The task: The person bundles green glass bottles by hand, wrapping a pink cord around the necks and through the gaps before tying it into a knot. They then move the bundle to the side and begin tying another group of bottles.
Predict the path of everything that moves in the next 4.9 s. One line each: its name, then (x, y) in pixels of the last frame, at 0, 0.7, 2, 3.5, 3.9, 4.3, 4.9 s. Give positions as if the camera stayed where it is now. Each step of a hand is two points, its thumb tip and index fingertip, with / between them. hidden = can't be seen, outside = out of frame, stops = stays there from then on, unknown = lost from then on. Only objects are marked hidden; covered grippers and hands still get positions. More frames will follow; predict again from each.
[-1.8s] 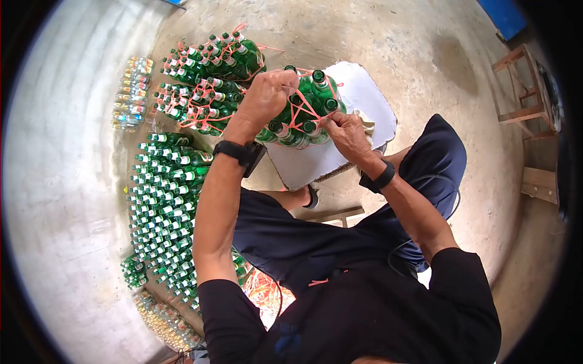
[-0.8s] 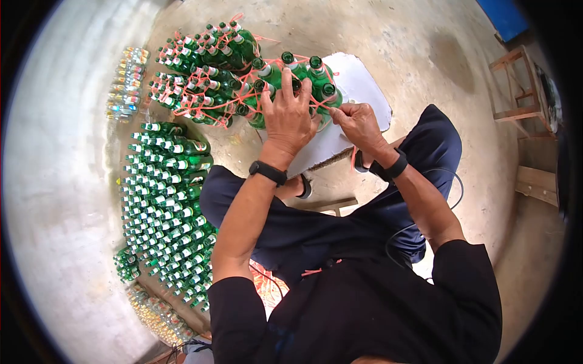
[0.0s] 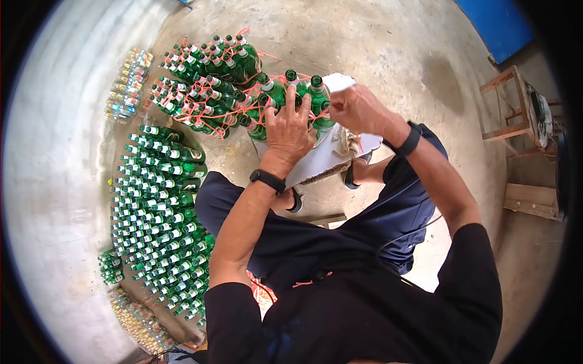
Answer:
pink cord: (319, 114) (321, 98) (312, 128) (309, 124) (301, 129) (293, 129) (289, 125)
left hand: (311, 130)/(307, 97) (308, 128)/(306, 100) (289, 130)/(302, 123) (293, 126)/(300, 124) (288, 130)/(291, 121) (279, 132)/(281, 122) (270, 115)/(268, 109)
right hand: (336, 108)/(343, 109) (331, 99)/(333, 106) (313, 129)/(321, 134) (310, 132)/(318, 144) (311, 131)/(317, 142) (311, 131)/(311, 136) (309, 130)/(305, 130)

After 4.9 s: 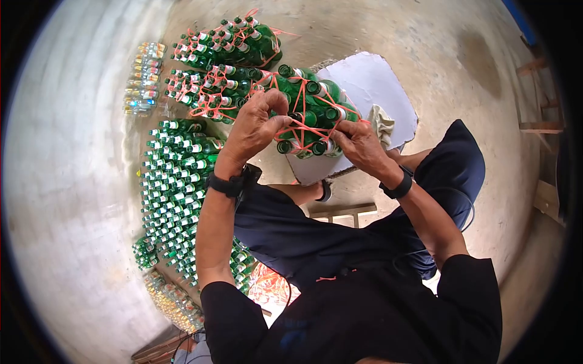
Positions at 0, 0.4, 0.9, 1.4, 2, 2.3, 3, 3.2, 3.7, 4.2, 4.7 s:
bundle of green glass bottles: (308, 111) (306, 110) (304, 112) (304, 112) (306, 114) (303, 118) (300, 114) (299, 113) (297, 113) stops
pink cord: (308, 129) (308, 125) (307, 126) (308, 126) (332, 132) (333, 139) (306, 102) (307, 100) (308, 108) (299, 117) (298, 117)
left hand: (284, 120)/(280, 113) (292, 107)/(286, 107) (291, 108)/(286, 105) (284, 107)/(284, 106) (332, 148)/(311, 111) (333, 148)/(308, 111) (333, 144)/(316, 117) (330, 139)/(314, 118) (306, 152)/(304, 124) (319, 154)/(259, 137) (328, 149)/(273, 140)
right hand: (332, 133)/(327, 132) (331, 132)/(329, 133) (331, 132)/(337, 141) (336, 132)/(341, 142) (344, 136)/(355, 144) (349, 149)/(359, 154) (312, 102)/(325, 97) (315, 99)/(330, 96) (319, 117)/(329, 118) stops

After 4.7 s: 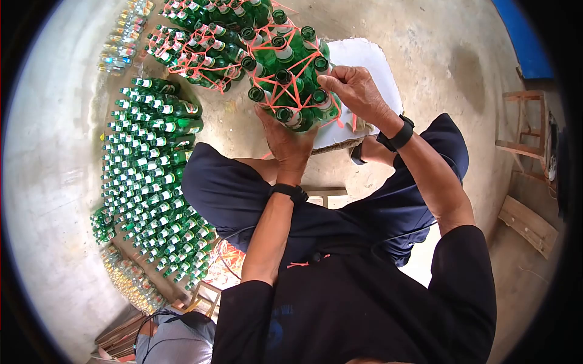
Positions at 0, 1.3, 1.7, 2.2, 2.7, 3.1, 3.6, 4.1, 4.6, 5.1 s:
bundle of green glass bottles: (291, 75) (301, 63) (307, 63) (309, 66) stops
pink cord: (297, 80) (315, 65) (334, 85) (334, 88) (330, 86) (327, 86) (325, 85) (325, 86) (344, 107) (345, 99)
left hand: (318, 121)/(261, 102) (326, 109)/(297, 77) (338, 99)/(328, 79) (336, 100)/(324, 64) (320, 84)/(323, 55) (314, 83)/(329, 54) (319, 80)/(337, 68) (319, 68)/(330, 65) (354, 90)/(356, 81) (331, 102)/(337, 72)
right hand: (320, 80)/(330, 89) (333, 83)/(341, 102) (341, 83)/(341, 89) (336, 85)/(345, 91) (328, 89)/(339, 92) (324, 86)/(342, 95) (323, 84)/(331, 98) (332, 84)/(337, 91) (334, 77)/(338, 93) (339, 83)/(348, 97)

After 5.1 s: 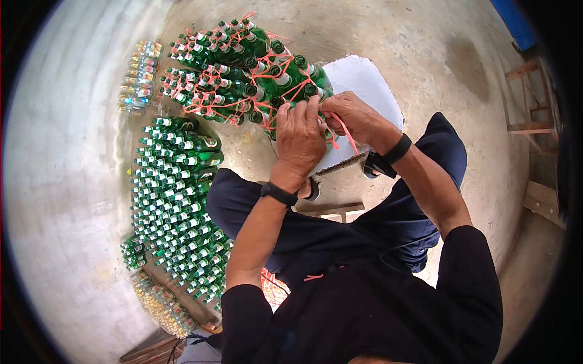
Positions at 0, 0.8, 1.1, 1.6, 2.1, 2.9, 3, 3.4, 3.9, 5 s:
pink cord: (330, 120) (323, 117) (312, 106) stops
left hand: (319, 125)/(318, 97) (313, 107)/(315, 104) (303, 102)/(303, 100) (304, 103)/(304, 103) (303, 104)/(301, 104) (304, 103)/(299, 103) (304, 103)/(298, 101) stops
right hand: (320, 107)/(330, 118) (318, 108)/(325, 123) (320, 107)/(323, 111) (318, 104)/(317, 105) (313, 108)/(309, 107) (309, 102)/(308, 103) (310, 102)/(308, 103) (312, 106)/(316, 106) (312, 107)/(312, 102) (315, 105)/(320, 106)

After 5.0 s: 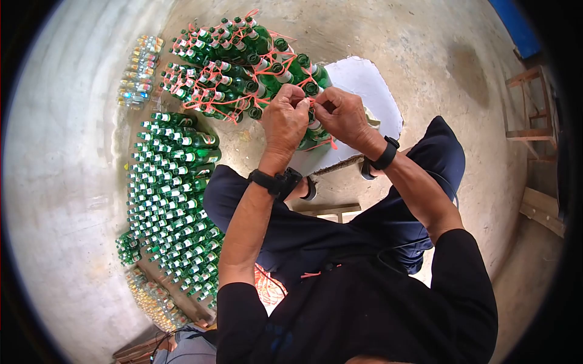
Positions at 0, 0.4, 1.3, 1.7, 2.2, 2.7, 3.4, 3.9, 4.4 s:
left hand: (306, 100)/(301, 96) (304, 104)/(304, 98) (312, 106)/(311, 104) stops

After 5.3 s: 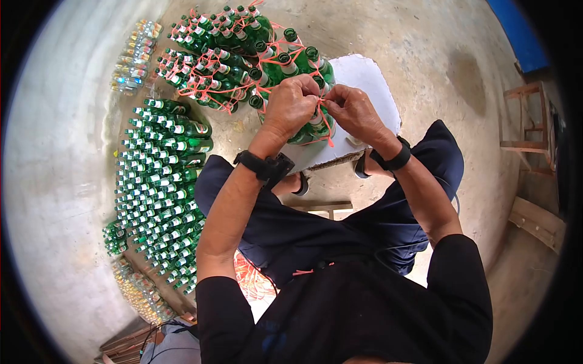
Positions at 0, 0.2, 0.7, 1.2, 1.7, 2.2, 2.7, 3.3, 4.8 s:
bundle of green glass bottles: (295, 89) (296, 89) (297, 89) (296, 87) (291, 87) (289, 87) (288, 89) (282, 94) (285, 97)
pink cord: (321, 101) (321, 103) (326, 102) (329, 100) (328, 100) (329, 98) (332, 101) (320, 106) (282, 101)
left hand: (314, 98)/(313, 96) (315, 100)/(317, 96) (318, 98)/(321, 96) (318, 99)/(323, 97) (320, 99)/(323, 97) (320, 99)/(323, 98) (320, 99)/(323, 98) (320, 107)/(322, 95) (255, 87)/(250, 82)
right hand: (324, 102)/(328, 102) (321, 105)/(327, 109) (330, 103)/(336, 113) (332, 99)/(341, 107) (333, 98)/(340, 106) (332, 91)/(340, 105) (334, 79)/(338, 79) (353, 100)/(356, 98) (302, 113)/(310, 76)

